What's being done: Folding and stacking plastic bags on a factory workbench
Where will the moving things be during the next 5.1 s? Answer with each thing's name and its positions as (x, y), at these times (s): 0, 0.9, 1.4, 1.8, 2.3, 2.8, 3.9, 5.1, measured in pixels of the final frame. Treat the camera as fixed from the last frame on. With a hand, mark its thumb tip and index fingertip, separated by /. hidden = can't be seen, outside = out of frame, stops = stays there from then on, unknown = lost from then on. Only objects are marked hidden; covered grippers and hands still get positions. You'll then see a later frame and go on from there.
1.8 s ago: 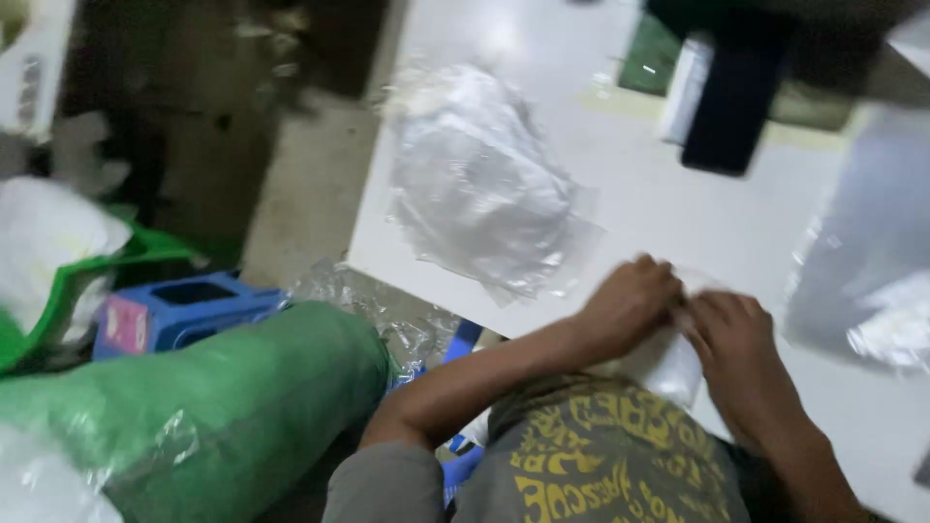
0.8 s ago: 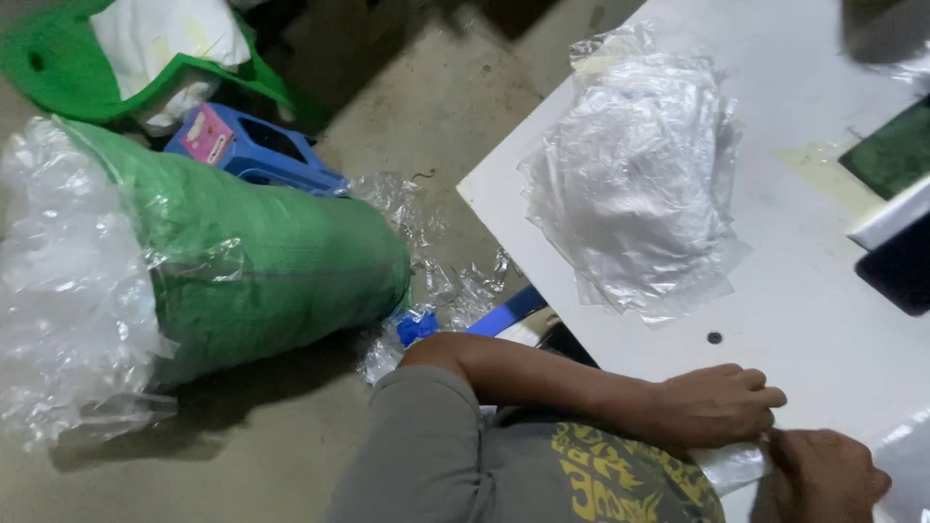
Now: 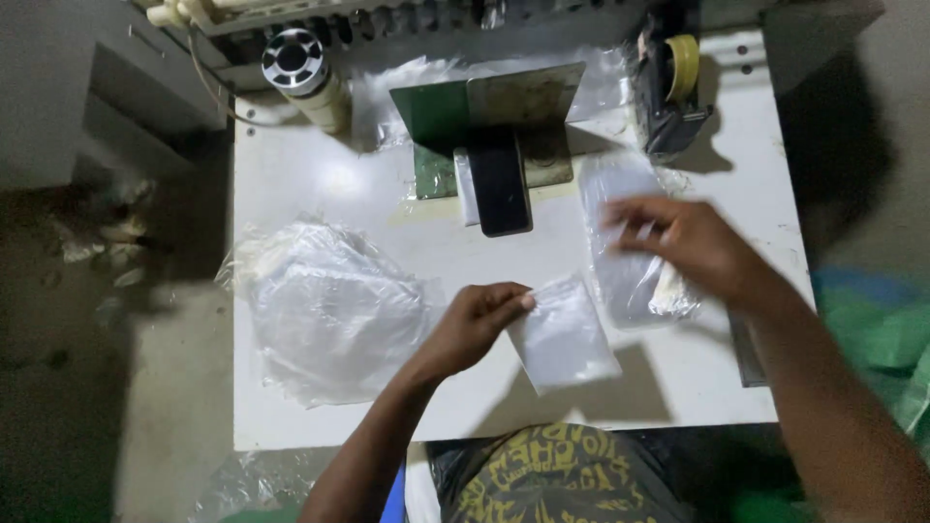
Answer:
folded packet of clear plastic bags: (562, 336) (561, 302) (590, 362) (661, 315) stops
stack of clear plastic bags: (634, 240) (634, 240) (634, 240) (627, 237) (624, 237) (567, 434) (556, 366) (538, 403)
left hand: (533, 300)/(544, 304) (568, 339)/(580, 332) (586, 336)/(596, 341) (592, 240)/(561, 227) (620, 224)/(573, 220) (535, 421)/(547, 401) (511, 352)/(492, 322) (491, 387)/(485, 366)
right hand: (609, 253)/(599, 217) (623, 245)/(621, 224) (604, 341)/(631, 330) (642, 231)/(683, 208) (631, 209)/(632, 192) (599, 452)/(566, 416) (561, 359)/(567, 360) (535, 417)/(517, 384)

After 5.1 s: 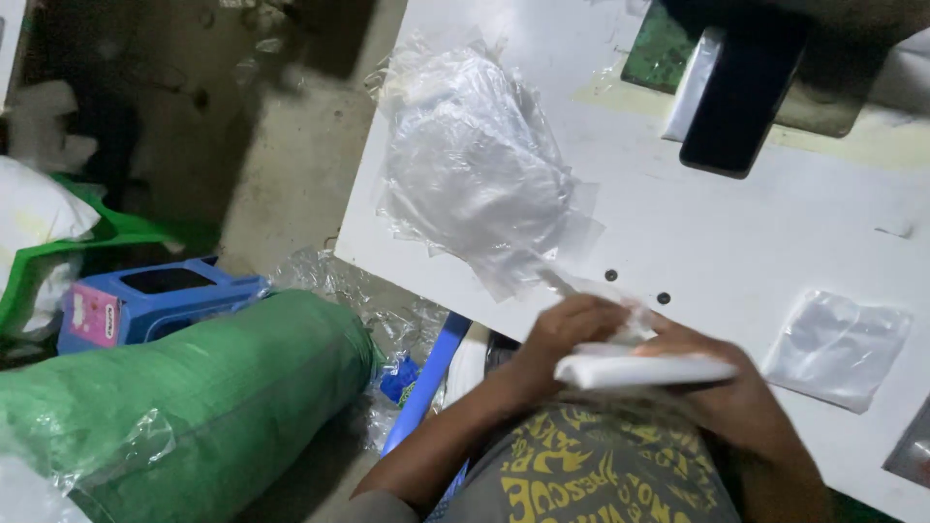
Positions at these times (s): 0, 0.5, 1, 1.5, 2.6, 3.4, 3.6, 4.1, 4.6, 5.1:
stack of clear plastic bags: (644, 370) (711, 422) (813, 355) (736, 357) (717, 287) (692, 346) (696, 363) (765, 310) (790, 287) (821, 307)
single clear plastic bag: (574, 291) (661, 299) (703, 304) (671, 284) (691, 291) (669, 343) (668, 356) (730, 297) (749, 271) (771, 291)
left hand: (611, 335)/(616, 311) (686, 359)/(668, 351) (667, 344)/(702, 322) (731, 324)/(737, 317) (680, 306)/(700, 255) (675, 315)/(672, 301) (671, 334)/(677, 318) (696, 283)/(737, 258) (706, 299)/(742, 298) (739, 325)/(768, 322)
right hand: (650, 392)/(649, 350) (712, 410)/(693, 380) (787, 371)/(791, 338) (696, 333)/(697, 311) (655, 325)/(687, 273) (682, 325)/(689, 312) (687, 344)/(682, 333) (771, 276)/(783, 250) outside (896, 244)/(899, 217)

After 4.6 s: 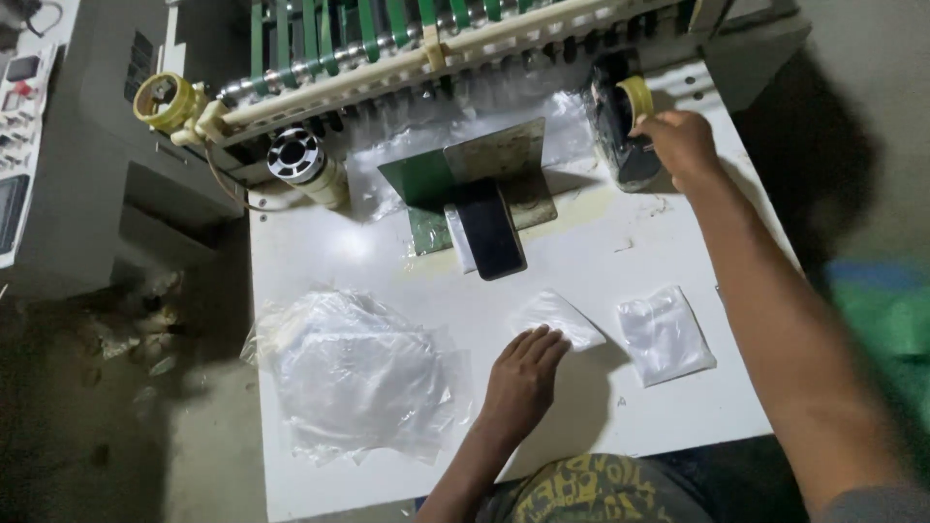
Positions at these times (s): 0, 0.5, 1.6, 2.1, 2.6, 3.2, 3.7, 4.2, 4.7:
folded packet of clear plastic bags: (664, 334) (664, 334) (716, 314) outside hidden hidden hidden hidden hidden
stack of clear plastic bags: (558, 324) (578, 328) (713, 308) outside hidden hidden hidden hidden hidden
stack of clear plastic bags: (395, 153) (395, 153) (395, 153) (395, 153) (395, 153) (397, 156) (387, 147) (384, 140) (351, 246)
stack of clear plastic bags: (552, 123) (552, 123) (552, 123) (552, 123) (552, 123) (527, 110) (516, 114) (529, 102) (608, 243)
single clear plastic bag: (558, 324) (578, 328) (713, 308) outside hidden hidden hidden hidden hidden
left hand: (551, 359)/(568, 343) (580, 362)/(591, 348) unknown
right hand: (640, 121)/(634, 132) (613, 260)/(606, 245) (744, 334)/(758, 324) outside (849, 189)/(820, 181) (575, 113)/(561, 132) (546, 85)/(545, 98) (522, 103)/(531, 110) (657, 278)/(623, 259)

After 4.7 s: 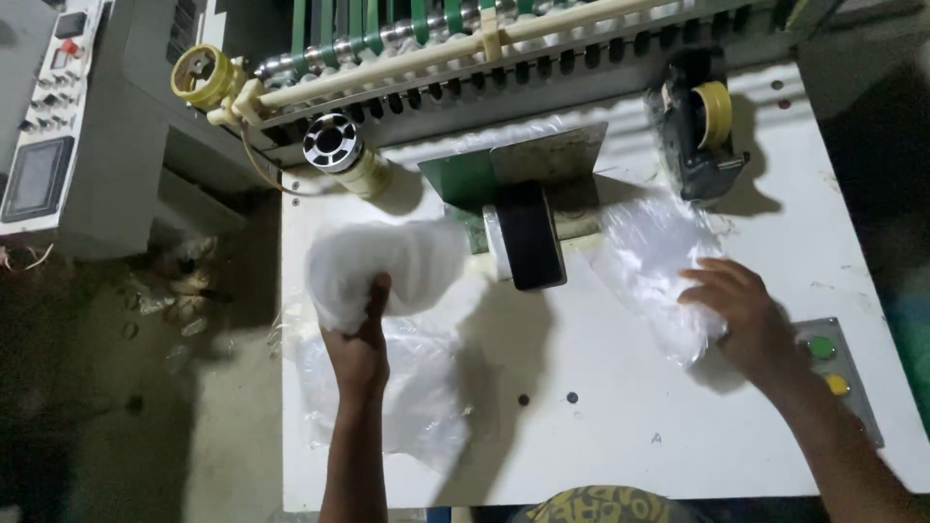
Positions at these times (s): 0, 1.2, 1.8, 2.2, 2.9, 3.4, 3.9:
stack of clear plastic bags: (385, 269) (597, 501) (560, 494) (568, 440) (613, 415) (584, 401) (608, 388)
single clear plastic bag: hidden hidden hidden hidden hidden (450, 396) (577, 386)
left hand: (386, 279)/(358, 261) (557, 489)/(575, 483) (532, 488)/(551, 494) (549, 423)/(546, 411) (474, 379)/(478, 364) (488, 410)/(491, 394) (545, 408)/(548, 373)
right hand: (717, 321)/(682, 297) outside/(612, 501) (599, 502)/(579, 489) (609, 435)/(591, 423) (618, 411)/(618, 403) (591, 425)/(581, 392) (634, 391)/(627, 378)

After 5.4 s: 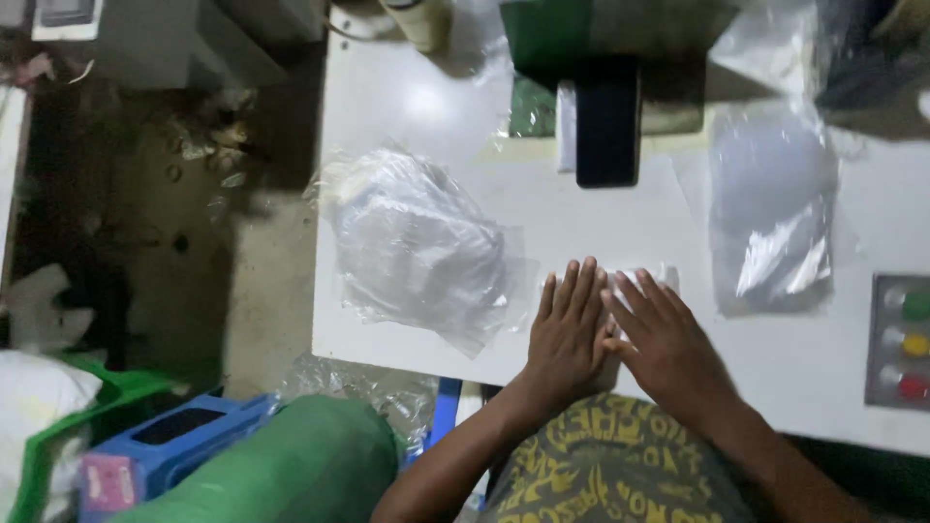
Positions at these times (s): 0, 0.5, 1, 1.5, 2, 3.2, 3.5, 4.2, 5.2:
stack of clear plastic bags: (618, 305) (626, 316) (633, 357) (649, 340) (650, 277) (720, 338) (689, 347) stops
stack of clear plastic bags: (772, 206) (772, 206) (772, 206) (772, 206) (772, 206) (772, 206) (752, 218) (742, 195) (610, 412)
single clear plastic bag: (618, 305) (626, 316) (633, 357) (649, 340) (650, 277) (720, 338) (689, 347) stops
left hand: (611, 326)/(604, 274) (604, 319)/(587, 270) (622, 339)/(615, 328) (633, 316)/(641, 307) (620, 309)/(648, 292) (690, 327)/(692, 301) (720, 225)/(684, 212) (756, 254)/(716, 216) (577, 413)/(587, 387)
right hand: (614, 340)/(615, 291) (638, 311)/(647, 272) (637, 334)/(630, 328) (649, 312)/(644, 306) (923, 1)/(873, 54) (724, 324)/(787, 293) (782, 215)/(850, 190) (752, 211)/(763, 219) (644, 419)/(609, 413)

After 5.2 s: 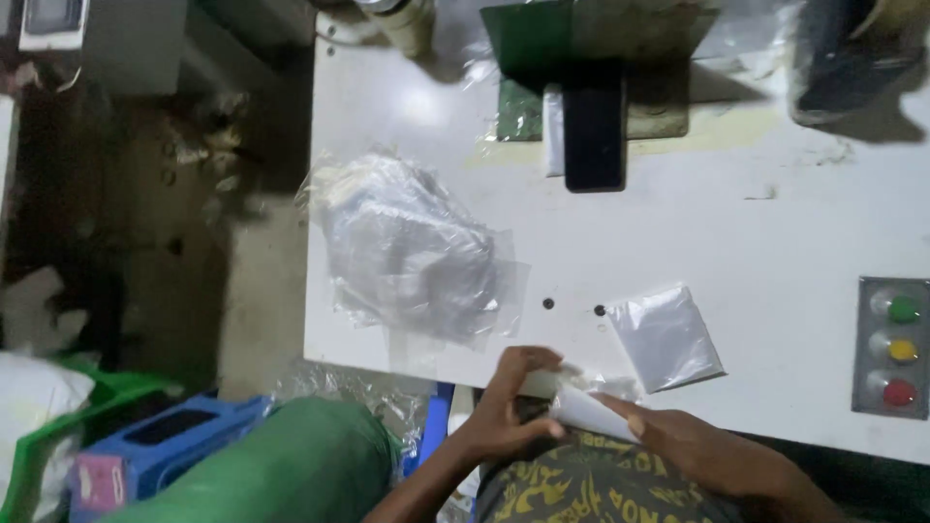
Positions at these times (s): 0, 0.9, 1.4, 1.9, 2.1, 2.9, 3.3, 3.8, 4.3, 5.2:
stack of clear plastic bags: (596, 410) (584, 352) (689, 292) (704, 355) (671, 335) (722, 296) (608, 292) (603, 279) (623, 305) (621, 309)
single clear plastic bag: hidden (383, 338) (421, 306) (659, 288) (667, 288) (646, 306) (583, 282) (595, 275) (623, 305) (621, 309)
left hand: (559, 412)/(571, 385) (419, 364)/(393, 343) (398, 354)/(404, 353) (625, 321)/(644, 307) (588, 308)/(596, 300) (586, 337)/(606, 315) (622, 319)/(630, 288) (652, 359)/(668, 348) (618, 321)/(608, 263) (605, 303)/(599, 254)
right hand: (627, 416)/(595, 411) (578, 369)/(578, 332) (689, 322)/(695, 276) (698, 368)/(693, 338) (667, 355)/(668, 320) (712, 327)/(717, 307) (625, 320)/(635, 272) (642, 301)/(623, 284) (670, 275)/(667, 253) (625, 304)/(633, 269)

